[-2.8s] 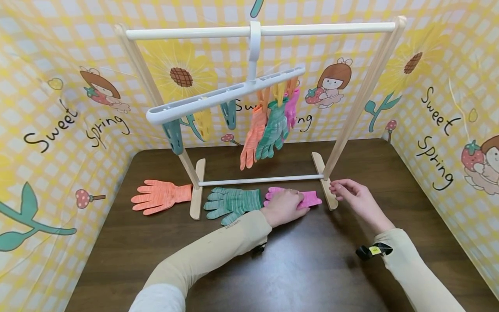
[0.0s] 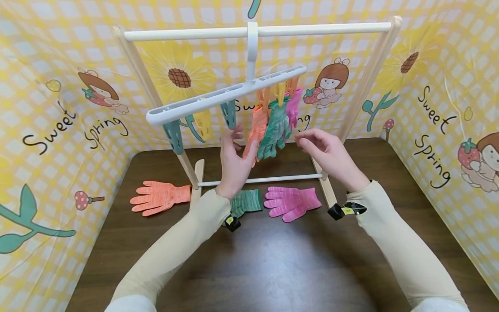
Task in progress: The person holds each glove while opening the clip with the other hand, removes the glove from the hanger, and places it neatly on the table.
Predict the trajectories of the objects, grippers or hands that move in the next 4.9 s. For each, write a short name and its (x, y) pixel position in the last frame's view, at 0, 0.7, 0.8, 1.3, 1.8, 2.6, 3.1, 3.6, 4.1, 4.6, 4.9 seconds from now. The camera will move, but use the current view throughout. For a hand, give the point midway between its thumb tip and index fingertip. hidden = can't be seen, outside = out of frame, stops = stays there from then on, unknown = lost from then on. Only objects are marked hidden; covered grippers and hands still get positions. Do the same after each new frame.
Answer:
orange knit glove: (257, 133) (261, 124) (261, 124) (261, 137) (264, 143) (261, 146) (262, 150) (254, 160) (242, 169) (218, 180) (199, 182)
left hand: (241, 133) (255, 116) (256, 116) (250, 115) (248, 115) (250, 125) (252, 132) (244, 145) (232, 159) (206, 171) (189, 179)
right hand: (289, 140) (267, 106) (265, 101) (258, 100) (255, 93) (250, 95) (252, 95) (252, 95) (254, 102) (260, 110) (264, 123)

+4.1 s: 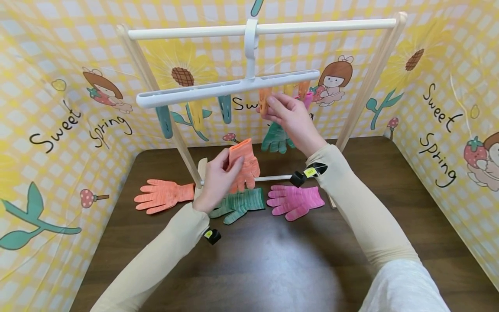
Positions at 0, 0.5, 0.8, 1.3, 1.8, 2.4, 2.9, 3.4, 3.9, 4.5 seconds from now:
orange knit glove: (245, 167) (221, 179) (203, 181) (181, 189) (171, 198) (152, 227) (149, 232) (150, 231) (144, 232) (149, 231)
left hand: (235, 158) (209, 170) (192, 177) (169, 189) (159, 199) (168, 219) (167, 223) (168, 221) (178, 214) (225, 195)
right hand: (257, 100) (263, 109) (267, 121) (279, 148) (293, 155) (295, 157) (294, 159) (294, 160) (295, 153) (295, 132)

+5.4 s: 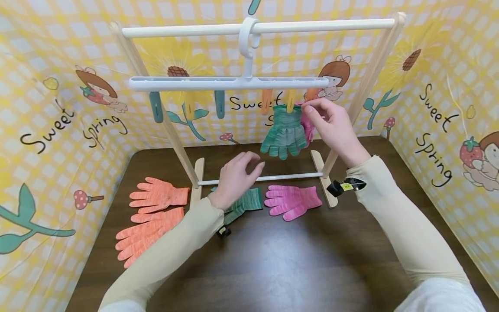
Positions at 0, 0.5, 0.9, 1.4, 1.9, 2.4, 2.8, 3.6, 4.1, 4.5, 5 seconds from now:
green knit glove: (285, 133) (285, 133) (287, 132) (285, 140) (288, 145) (286, 147) (285, 147) (278, 153) (269, 159) (259, 166) (248, 180)
left hand: (253, 162) (259, 136) (270, 116) (272, 116) (273, 121) (273, 123) (275, 129) (269, 138) (252, 150) (248, 158) (242, 171)
right hand: (296, 109) (295, 103) (292, 100) (288, 99) (284, 100) (280, 100) (280, 98) (284, 96) (286, 97) (288, 97) (291, 103)

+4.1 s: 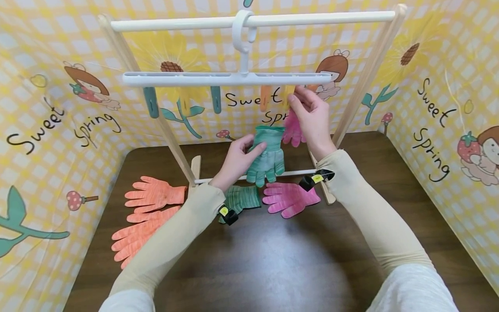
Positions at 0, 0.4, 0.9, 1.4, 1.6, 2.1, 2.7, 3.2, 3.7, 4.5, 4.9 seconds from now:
green knit glove: (267, 157) (257, 165) (246, 179) (240, 186) (238, 198) (246, 217) (238, 229) (239, 230) (242, 237) stops
left hand: (249, 148) (246, 156) (239, 169) (230, 188) (228, 195) (232, 216) (246, 234) (243, 228) (247, 218) (280, 163) (280, 132)
right hand: (283, 93) (286, 94) (288, 99) (296, 115) (303, 122) (315, 138) (314, 148) (312, 148) (314, 129) (314, 95) (312, 88)

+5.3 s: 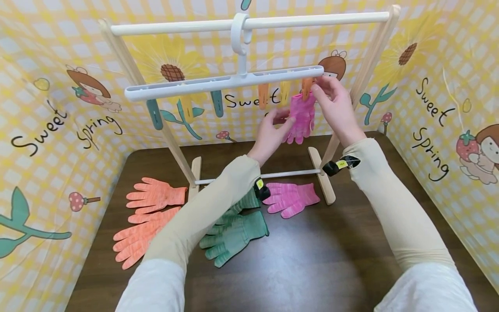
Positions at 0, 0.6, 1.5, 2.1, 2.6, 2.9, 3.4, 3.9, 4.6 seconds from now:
pink knit glove: (301, 119) (304, 123) (307, 132) (298, 150) (295, 160) (297, 166) (299, 184) (311, 210) (301, 222)
left hand: (284, 115) (293, 113) (293, 122) (285, 144) (282, 155) (282, 163) (283, 183) (292, 211) (303, 232)
right hand: (304, 83) (298, 81) (298, 88) (296, 89) (296, 88) (298, 89) (302, 104) (310, 137) (312, 157)

